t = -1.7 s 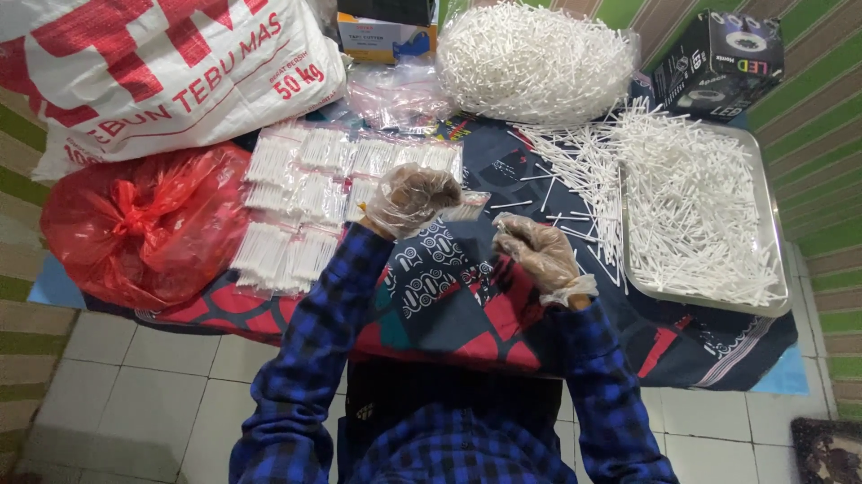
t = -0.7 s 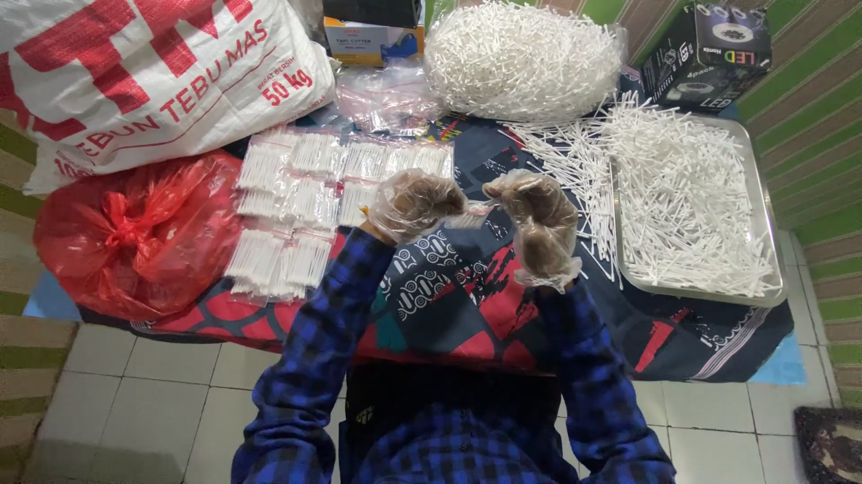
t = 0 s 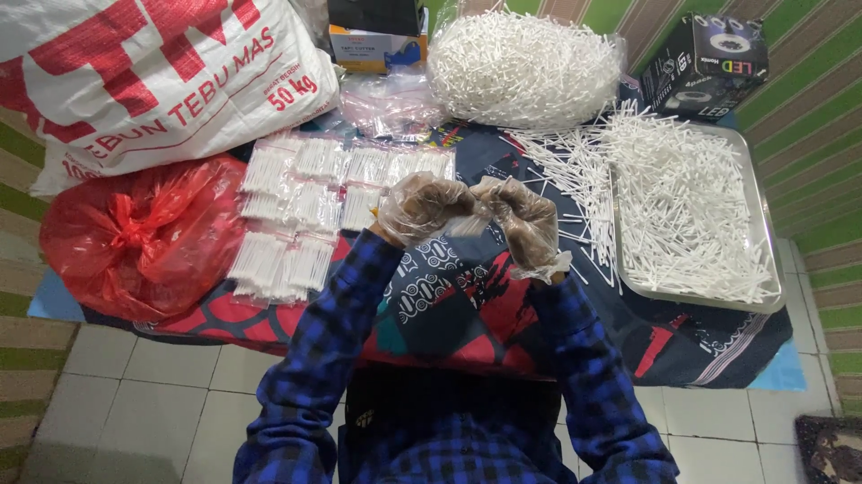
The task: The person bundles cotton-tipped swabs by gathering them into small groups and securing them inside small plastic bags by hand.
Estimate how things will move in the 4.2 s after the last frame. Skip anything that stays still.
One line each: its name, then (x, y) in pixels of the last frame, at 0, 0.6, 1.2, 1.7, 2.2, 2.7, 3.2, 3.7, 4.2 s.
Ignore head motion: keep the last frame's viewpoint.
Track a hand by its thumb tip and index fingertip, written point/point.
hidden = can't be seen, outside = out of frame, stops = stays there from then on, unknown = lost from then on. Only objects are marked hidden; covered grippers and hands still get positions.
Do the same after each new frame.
small clear bag of cotton swabs: (469, 219) (468, 215) (471, 216) (477, 214) (471, 217) (471, 217) (473, 212) (470, 209) (485, 194)
left hand: (474, 207)/(473, 209) (468, 206)/(470, 209) (479, 195)/(476, 201) (493, 198)/(485, 200) (501, 201)/(489, 200) (480, 210)/(479, 209) (486, 203)/(470, 190) (486, 200)/(475, 200) (486, 187)/(491, 173)
right hand: (477, 194)/(478, 190) (482, 201)/(481, 191) (483, 205)/(484, 194) (499, 187)/(489, 183) (478, 202)/(476, 191) (472, 197)/(472, 185) (477, 201)/(493, 164) (474, 201)/(474, 183) (492, 203)/(486, 186)

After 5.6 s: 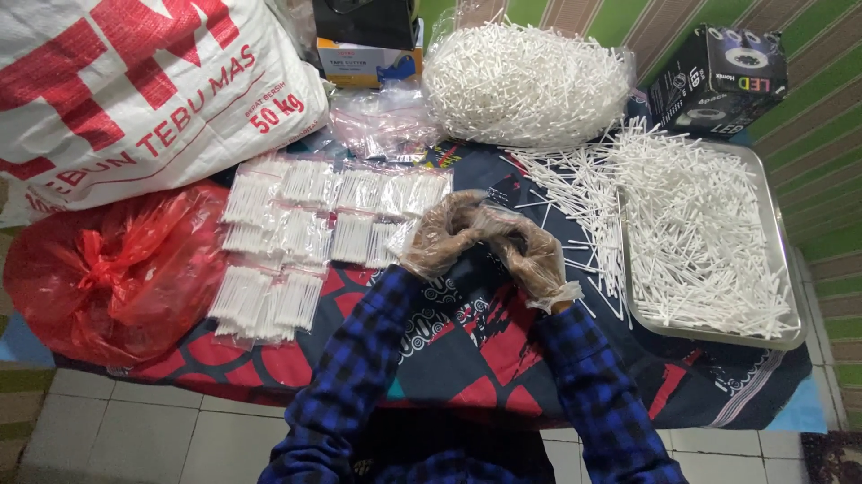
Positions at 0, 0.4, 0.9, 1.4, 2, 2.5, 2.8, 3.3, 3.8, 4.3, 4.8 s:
small clear bag of cotton swabs: (488, 222) (495, 230) (502, 226) (494, 224) (504, 231) (503, 234) (498, 242) (495, 245) (494, 241) (492, 240) (432, 201)
left hand: (491, 233)/(483, 192) (492, 238)/(491, 207) (492, 244)/(488, 206) (492, 229)/(488, 212) (492, 241)/(498, 236) (499, 235)/(501, 237) (495, 240)/(496, 239) (488, 239)/(492, 234) (499, 231)/(501, 224) (490, 220)/(483, 226) (428, 186)/(419, 163)
right hand: (488, 228)/(487, 216) (489, 232)/(492, 227) (500, 228)/(502, 203) (484, 243)/(487, 227) (497, 233)/(500, 218) (499, 233)/(505, 222) (494, 229)/(501, 223) (497, 226)/(493, 218) (489, 251)/(484, 232) (486, 253)/(478, 237) (475, 247)/(478, 233)

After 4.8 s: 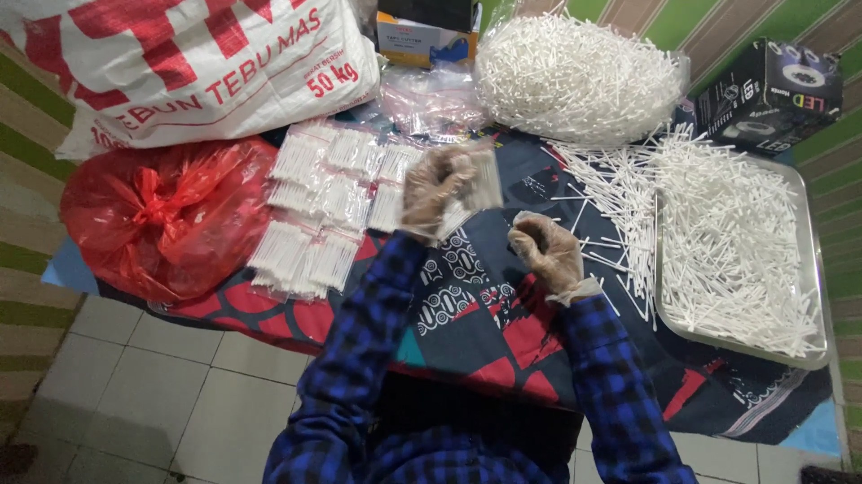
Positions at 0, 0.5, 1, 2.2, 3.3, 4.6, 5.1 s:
small clear bag of cotton swabs: (478, 180) (406, 207) (412, 212) (414, 215) (434, 211) stops
left hand: (476, 165)/(470, 142) (402, 184)/(405, 166) (415, 192)/(413, 180) (442, 228)/(442, 193) (468, 243)/(482, 214) (567, 214)/(578, 202) (563, 198)/(564, 195)
right hand: (510, 234)/(514, 220) (428, 244)/(427, 225) (447, 248)/(446, 231) (458, 245)/(445, 233) (488, 236)/(484, 215) (631, 207)/(627, 208) (561, 198)/(565, 199)

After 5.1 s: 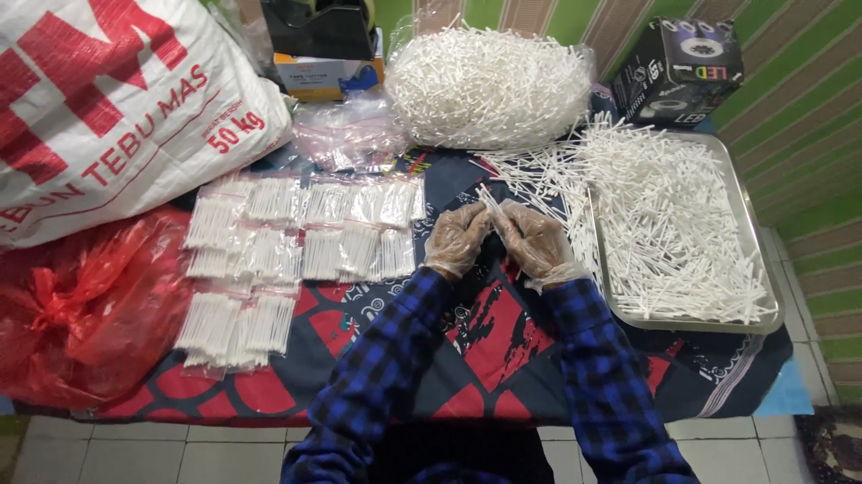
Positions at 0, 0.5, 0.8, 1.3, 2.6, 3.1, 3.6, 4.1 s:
small bunch of white cotton swabs: (490, 207) (481, 218) (489, 225) (494, 222) stops
left hand: (495, 214)/(496, 209) (503, 218)/(503, 212) (501, 225)/(505, 223) (507, 234)/(508, 223) (516, 237)/(517, 235) (514, 246)/(517, 249) (517, 246)/(514, 249) (511, 234)/(511, 232)
right hand: (490, 217)/(494, 216) (508, 214)/(509, 202) (488, 225)/(489, 206) (522, 198)/(521, 194) (502, 215)/(501, 207) (500, 222)/(502, 218) (503, 217)/(501, 211) (537, 188)/(543, 186)

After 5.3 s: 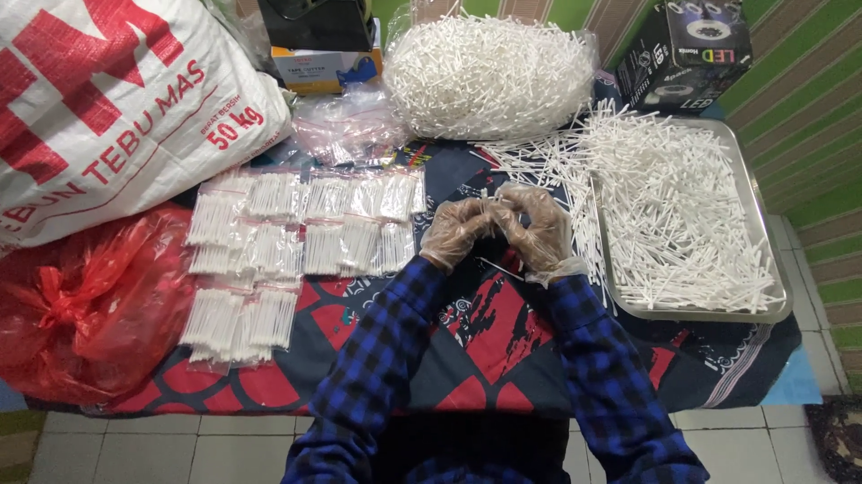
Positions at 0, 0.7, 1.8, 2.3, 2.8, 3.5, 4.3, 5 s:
small bunch of white cotton swabs: (486, 203) (491, 206) (491, 208) (493, 210) (503, 208) (502, 205) (499, 211) (505, 225)
left hand: (502, 219)/(502, 211) (500, 214)/(504, 208) (504, 222)/(505, 221) (500, 224)/(500, 177) (507, 223)/(514, 213) (508, 223)/(513, 223) (511, 230)/(513, 225) (513, 243)/(512, 249)
right hand: (494, 204)/(500, 197) (526, 188)/(524, 172) (491, 207)/(490, 181) (485, 215)/(489, 198) (510, 196)/(507, 185) (513, 201)/(515, 176) (504, 199)/(505, 187) (498, 216)/(499, 205)

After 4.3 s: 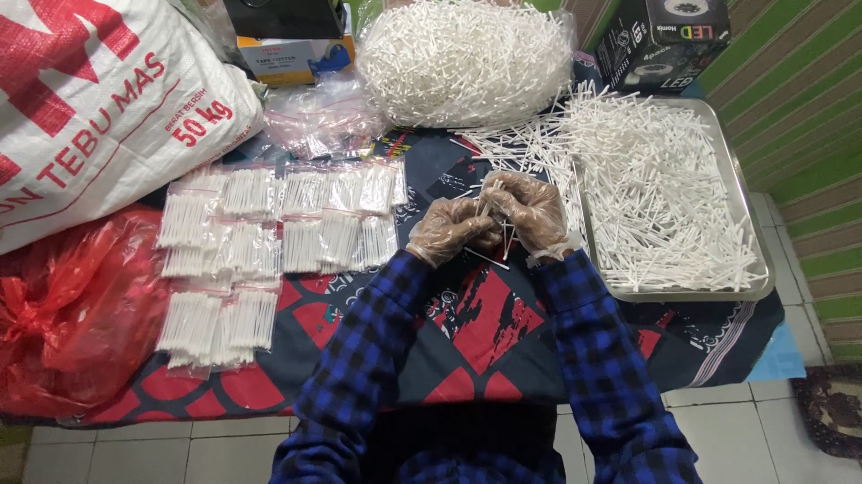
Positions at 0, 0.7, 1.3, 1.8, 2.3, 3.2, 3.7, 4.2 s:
small bunch of white cotton swabs: (482, 203) (488, 218) (434, 303) (428, 305) (427, 303) (427, 303) (427, 303) (419, 309)
left hand: (496, 221)/(498, 217) (497, 235)/(496, 241) (418, 324)/(420, 305) (428, 326)/(425, 296) (425, 307)/(423, 275) (427, 317)/(425, 276) (424, 314)/(422, 274) (335, 289)/(394, 258)
right hand: (486, 191)/(487, 178) (480, 208)/(481, 198) (425, 295)/(421, 283) (435, 323)/(437, 285) (421, 347)/(434, 290) (429, 331)/(430, 272) (430, 333)/(432, 276) (486, 263)/(484, 244)

